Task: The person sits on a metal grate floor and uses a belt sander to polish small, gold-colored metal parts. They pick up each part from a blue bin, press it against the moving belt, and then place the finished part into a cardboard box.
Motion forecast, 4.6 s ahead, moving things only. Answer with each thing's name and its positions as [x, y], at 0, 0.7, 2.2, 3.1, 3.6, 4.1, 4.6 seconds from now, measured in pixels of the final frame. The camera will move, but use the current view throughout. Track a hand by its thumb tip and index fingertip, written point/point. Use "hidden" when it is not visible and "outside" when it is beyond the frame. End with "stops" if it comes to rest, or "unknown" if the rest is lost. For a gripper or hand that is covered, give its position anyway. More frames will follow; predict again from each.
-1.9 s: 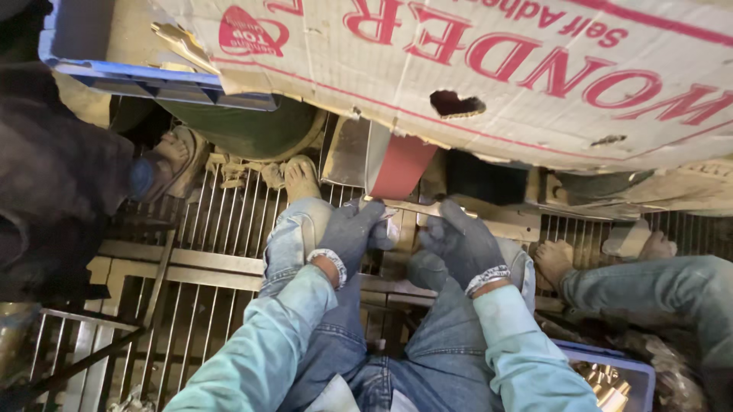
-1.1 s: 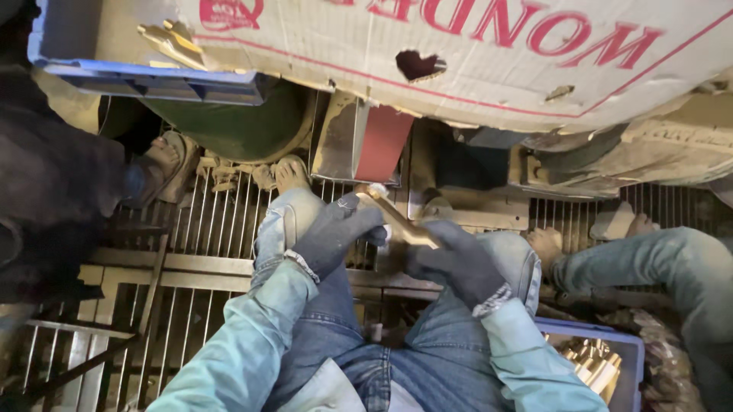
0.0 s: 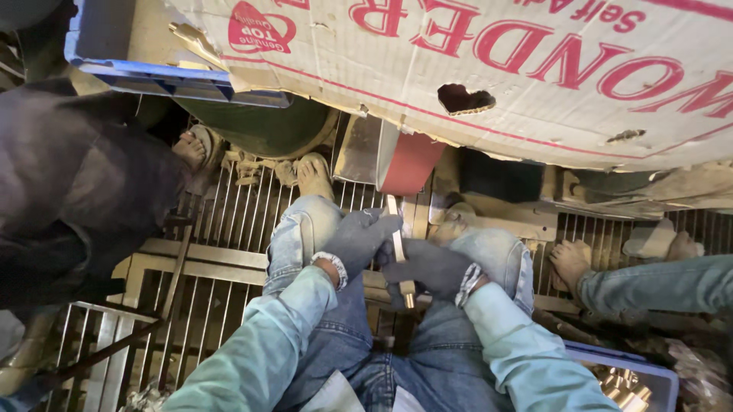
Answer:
brass lever handle: [399, 250] [413, 230] [346, 247] hidden hidden hidden hidden
left hand: [397, 219]/[398, 233] [406, 227]/[408, 241] [315, 187]/[333, 192] [341, 185]/[346, 177] [392, 237]/[399, 218] [387, 229]/[396, 213] [418, 252]/[425, 244]
right hand: [388, 273]/[384, 271] [414, 262]/[421, 253] [401, 268]/[407, 252] [397, 271]/[398, 255] [541, 358]/[537, 355] [501, 375]/[494, 362] [663, 396]/[657, 371]

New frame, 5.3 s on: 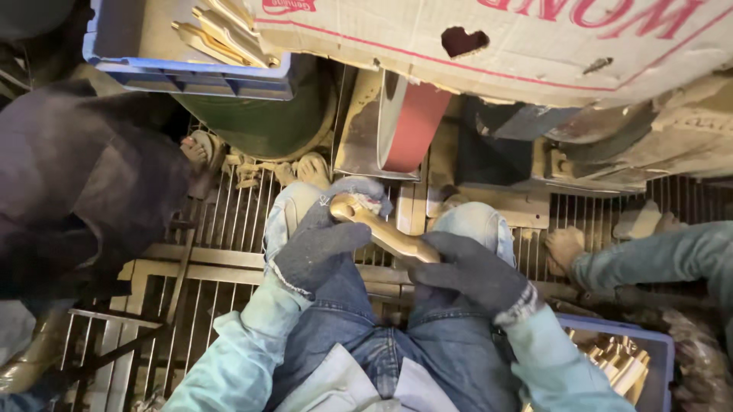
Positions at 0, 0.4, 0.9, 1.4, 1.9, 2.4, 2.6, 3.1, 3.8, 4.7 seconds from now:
brass lever handle: [384, 231] [359, 175] [360, 165] [358, 165] [389, 217] [413, 231] [406, 228] [384, 221] [389, 210] [392, 187]
left hand: [362, 231]/[371, 192] [352, 183]/[363, 178] [353, 152]/[359, 167] [352, 154]/[359, 168] [359, 193]/[373, 207] [352, 201]/[366, 210] [346, 216]/[358, 220] [340, 203]/[348, 199] [377, 229]/[379, 227] [353, 190]/[358, 199]
right hand: [417, 272]/[409, 245] [387, 208]/[382, 192] [375, 188]/[375, 200] [376, 194]/[369, 198] [437, 240]/[415, 285] [442, 269]/[436, 236] [449, 250]/[440, 224] [412, 240]/[414, 208] [419, 223]/[415, 205] [427, 186]/[418, 184]

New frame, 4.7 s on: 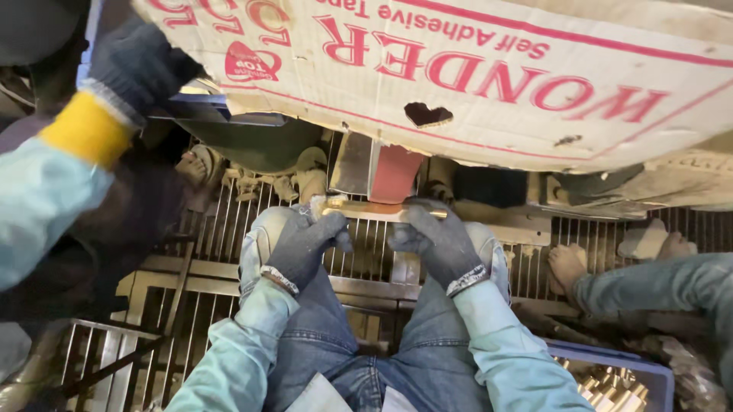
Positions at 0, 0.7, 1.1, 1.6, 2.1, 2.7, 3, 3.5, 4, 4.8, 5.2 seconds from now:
brass lever handle: [380, 212] [373, 207] [399, 227] [392, 212] [395, 210] [401, 215] [409, 213] [417, 220] [423, 226] [384, 230] [383, 257]
left hand: [340, 216]/[346, 224] [341, 204]/[339, 220] [337, 244]/[347, 207] [349, 219]/[352, 224] [353, 213]/[357, 223] [359, 220]/[361, 227] [370, 215]/[373, 223] [378, 221]/[381, 229] [387, 220]/[388, 231] [386, 242]/[395, 228] [384, 228]/[381, 245]
right hand: [417, 211]/[409, 207] [398, 220]/[395, 218] [440, 245]/[436, 212] [423, 214]/[415, 216] [422, 209]/[417, 221] [432, 222]/[424, 231] [437, 205]/[429, 219] [454, 218]/[443, 221] [458, 224]/[446, 233] [371, 261]/[374, 243] [370, 277]/[368, 281]

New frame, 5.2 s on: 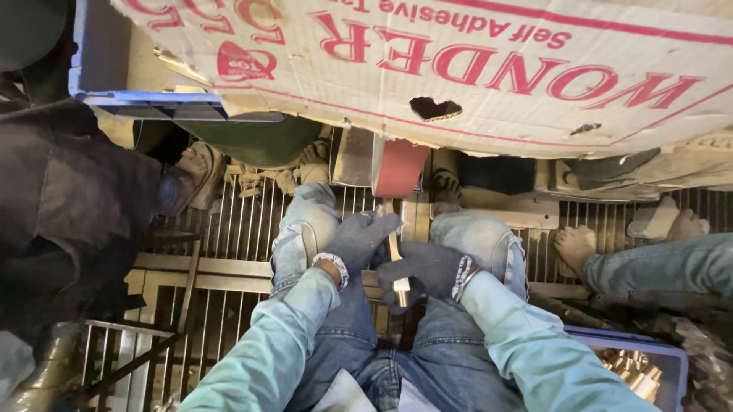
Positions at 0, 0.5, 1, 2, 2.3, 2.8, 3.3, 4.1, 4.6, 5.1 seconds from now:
brass lever handle: [395, 252] [408, 245] [425, 228] [406, 249] [424, 226] [406, 259] [357, 274] hidden hidden hidden
left hand: [396, 222]/[393, 240] [397, 217]/[397, 234] [403, 212]/[407, 229] [383, 220]/[405, 219] [392, 207]/[410, 213] [378, 229]/[401, 226] [336, 206]/[351, 215] [336, 199]/[341, 184] [402, 261]/[411, 244] [395, 241]/[404, 242]
right hand: [383, 273]/[380, 277] [399, 267]/[400, 261] [425, 249]/[421, 253] [413, 292]/[412, 256] [434, 223]/[421, 239] [416, 313]/[420, 253] [402, 309]/[398, 274] [418, 298]/[413, 272] [570, 356]/[578, 352] [554, 347]/[584, 354]

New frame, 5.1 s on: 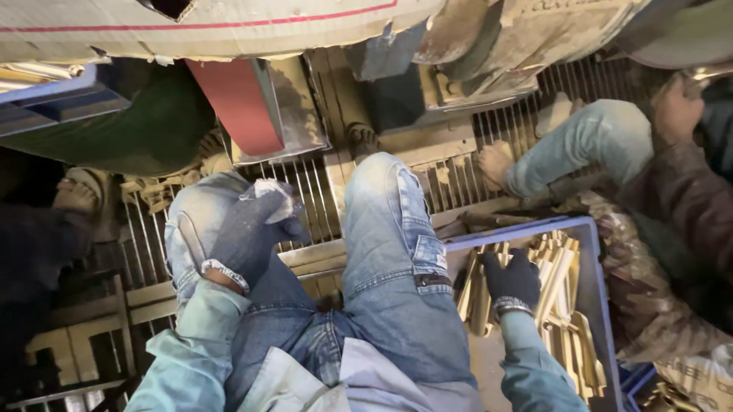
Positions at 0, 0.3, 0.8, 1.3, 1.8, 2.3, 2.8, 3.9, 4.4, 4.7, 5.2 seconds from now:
brass lever handle: hidden hidden [333, 205] [240, 155] [244, 157] [230, 160] [266, 160] [271, 165] [280, 156] [274, 162] [287, 160]
left hand: [277, 198]/[290, 197] [280, 198]/[295, 194] [301, 227]/[309, 199] [219, 152]/[236, 153] [227, 136]/[246, 154] [201, 167]/[219, 159] [210, 187]/[222, 173] [208, 206]/[219, 190] [234, 177]/[250, 188] [239, 171]/[249, 185] [248, 170]/[261, 183]
right hand: [485, 259]/[513, 256] [508, 256]/[521, 262] [375, 223]/[371, 188] [274, 178]/[275, 177] [273, 169]/[275, 187] [277, 186]/[277, 161] [307, 161]/[306, 149] [316, 168]/[307, 140] [310, 146]/[307, 162] [306, 149]/[300, 157] [318, 147]/[313, 155]

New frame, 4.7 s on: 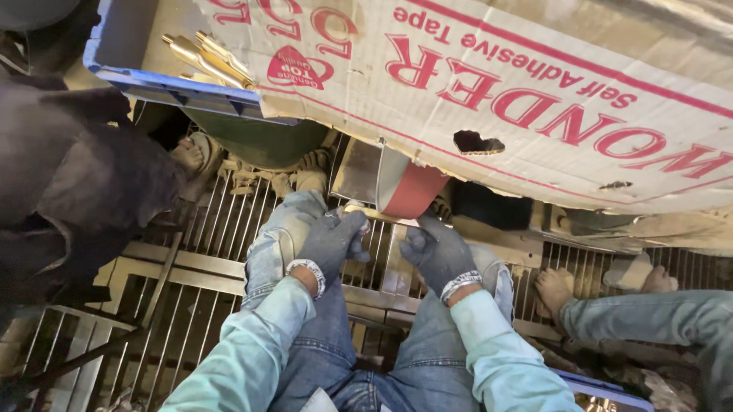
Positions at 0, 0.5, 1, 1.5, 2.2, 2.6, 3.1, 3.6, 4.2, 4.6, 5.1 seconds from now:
brass lever handle: [392, 219] [404, 222] [412, 228] [428, 237] [434, 249] [406, 250] [387, 273] [396, 267] [416, 263] [406, 244] [386, 276]
left hand: [362, 216]/[363, 229] [370, 218]/[373, 232] [378, 226]/[383, 237] [390, 231]/[394, 244] [392, 240]/[398, 251] [407, 262]/[415, 242] [394, 243]/[386, 256] [392, 238]/[390, 253] [402, 232]/[400, 250] [401, 240]/[404, 246] [376, 238]/[389, 251]
right hand: [422, 218]/[415, 223] [435, 222]/[427, 227] [431, 241]/[435, 247] [446, 246]/[445, 256] [444, 282]/[441, 277] [391, 279]/[399, 261] [373, 292]/[368, 292] [383, 286]/[382, 286] [404, 275]/[409, 284] [408, 269]/[420, 260] [390, 310]/[394, 285]

